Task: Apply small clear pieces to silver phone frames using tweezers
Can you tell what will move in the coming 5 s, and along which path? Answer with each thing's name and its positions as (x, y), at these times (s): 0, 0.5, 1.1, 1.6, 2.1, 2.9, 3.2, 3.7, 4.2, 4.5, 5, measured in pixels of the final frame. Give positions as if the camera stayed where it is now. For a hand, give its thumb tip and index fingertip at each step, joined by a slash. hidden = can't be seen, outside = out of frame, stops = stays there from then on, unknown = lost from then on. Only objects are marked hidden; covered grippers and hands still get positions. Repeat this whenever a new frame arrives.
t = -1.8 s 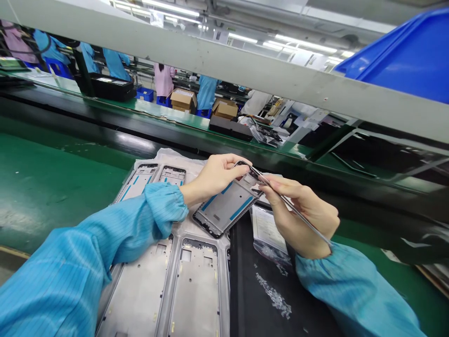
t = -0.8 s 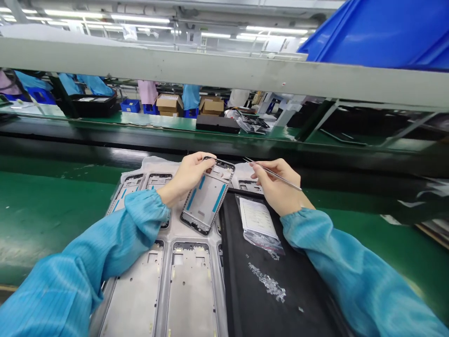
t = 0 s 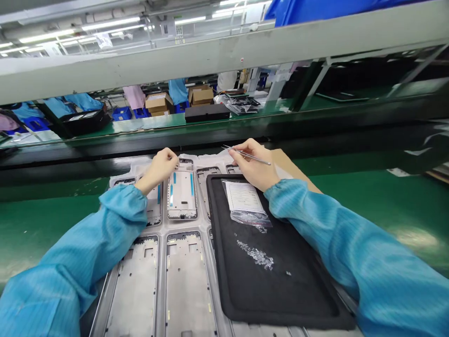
metal tweezers: (248, 155) (244, 160) (246, 158) (253, 159) (252, 159) (289, 220) (289, 221) (281, 189) (266, 188) (267, 191) (271, 191)
silver phone frame: (182, 191) (170, 191) stops
silver phone frame: (206, 185) (206, 185) (206, 185) (215, 198) (183, 164) (175, 224) (180, 230) (176, 263) (169, 260) (169, 258) (170, 255)
left hand: (176, 163)/(176, 164) (203, 171)/(206, 173) (216, 171)/(207, 170) (227, 154)/(209, 161) (194, 125)/(182, 136) (190, 167)/(192, 159) (198, 180)/(197, 166) (219, 199)/(226, 201) (220, 204)/(221, 203) (219, 204)/(220, 199) (216, 201)/(220, 192)
right hand: (230, 151)/(236, 154) (226, 159)/(232, 162) (230, 158)/(234, 160) (231, 157)/(236, 158) (228, 156)/(237, 158) (253, 241)/(267, 238) (255, 244)/(265, 242) (236, 202)/(250, 206) (227, 198)/(234, 202) (228, 198)/(233, 205) (232, 198)/(234, 203)

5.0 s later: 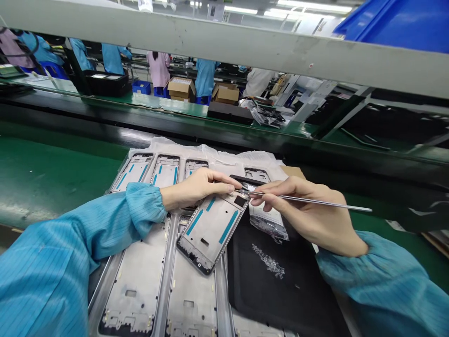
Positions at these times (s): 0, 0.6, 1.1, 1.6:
metal tweezers: (307, 200) (308, 223) hidden hidden
silver phone frame: (213, 227) (226, 230) (225, 231) (220, 228)
left hand: (238, 195)/(241, 188) (247, 193)/(251, 183) (242, 186)/(251, 186) (238, 184)/(244, 184)

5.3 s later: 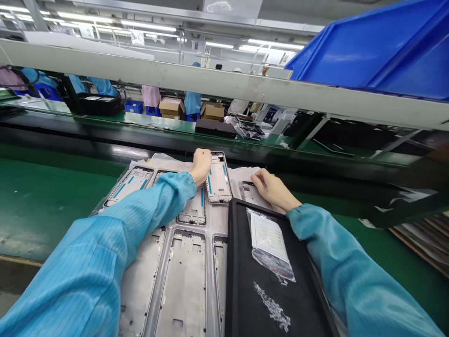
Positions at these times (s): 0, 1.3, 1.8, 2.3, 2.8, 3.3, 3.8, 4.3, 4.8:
metal tweezers: hidden (357, 181) outside (264, 253) (213, 186) (224, 205) (243, 195) (260, 190) (259, 193)
silver phone frame: (218, 178) (221, 191) stops
silver phone frame: (254, 195) (236, 154) (187, 214) (195, 226) (206, 240) (203, 239) (198, 238) (195, 240) (195, 242)
left hand: (211, 145)/(210, 148) (251, 156)/(247, 125) (203, 192)/(198, 162) (206, 201)/(210, 194) (219, 207)/(220, 208) (215, 200)/(211, 205) (217, 199)/(215, 204) stops
right hand: (249, 177)/(256, 181) (317, 156)/(298, 151) outside unknown

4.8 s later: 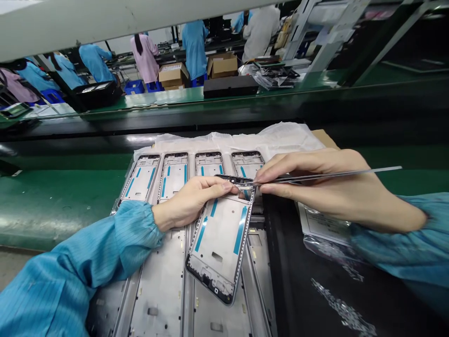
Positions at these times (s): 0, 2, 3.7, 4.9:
metal tweezers: (323, 175) (305, 207) hidden (386, 127)
silver phone frame: (221, 238) (217, 224) (211, 226) hidden
left hand: (242, 185)/(239, 192) (233, 177)/(229, 170) (219, 170)/(222, 174) unknown
right hand: (257, 190)/(260, 188) (258, 193)/(249, 195) unknown

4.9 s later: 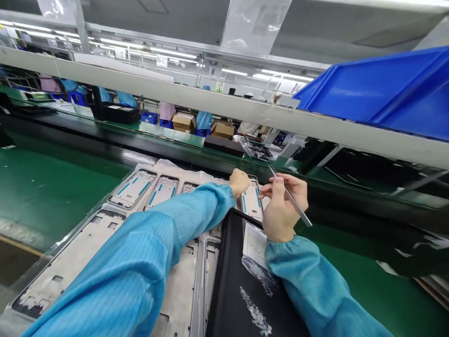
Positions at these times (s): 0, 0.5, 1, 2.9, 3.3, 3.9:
metal tweezers: (290, 197) (282, 193) (252, 199) hidden hidden (296, 253)
silver phone frame: (69, 262) (77, 264) (84, 266) (92, 248) (97, 249) (86, 243)
black rectangular tray: (256, 295) (256, 295) (256, 295) (256, 295) (272, 289) (263, 296)
clear plastic tray of phone frames: (179, 229) (179, 229) (179, 229) (197, 238) (200, 234) (191, 227)
right hand: (277, 175)/(276, 178) (264, 177)/(266, 179) (237, 191)/(236, 189) unknown

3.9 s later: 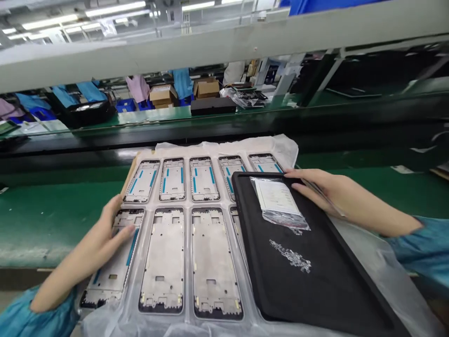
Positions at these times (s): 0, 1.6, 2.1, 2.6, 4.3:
metal tweezers: (319, 192) (322, 211) (314, 211) (306, 212) (348, 206)
silver phone frame: (112, 259) (95, 236) (90, 234) (71, 206) (163, 234)
black rectangular tray: (298, 245) (291, 211) (284, 208) (279, 206) (279, 206)
clear plastic tray of phone frames: (207, 205) (208, 194) stops
left hand: (130, 218)/(120, 192) (97, 207)/(101, 187) (95, 212)/(92, 188) (96, 243)/(128, 192) (182, 211)/(170, 173)
right hand: (296, 181)/(288, 181) (299, 198)/(282, 184) unknown

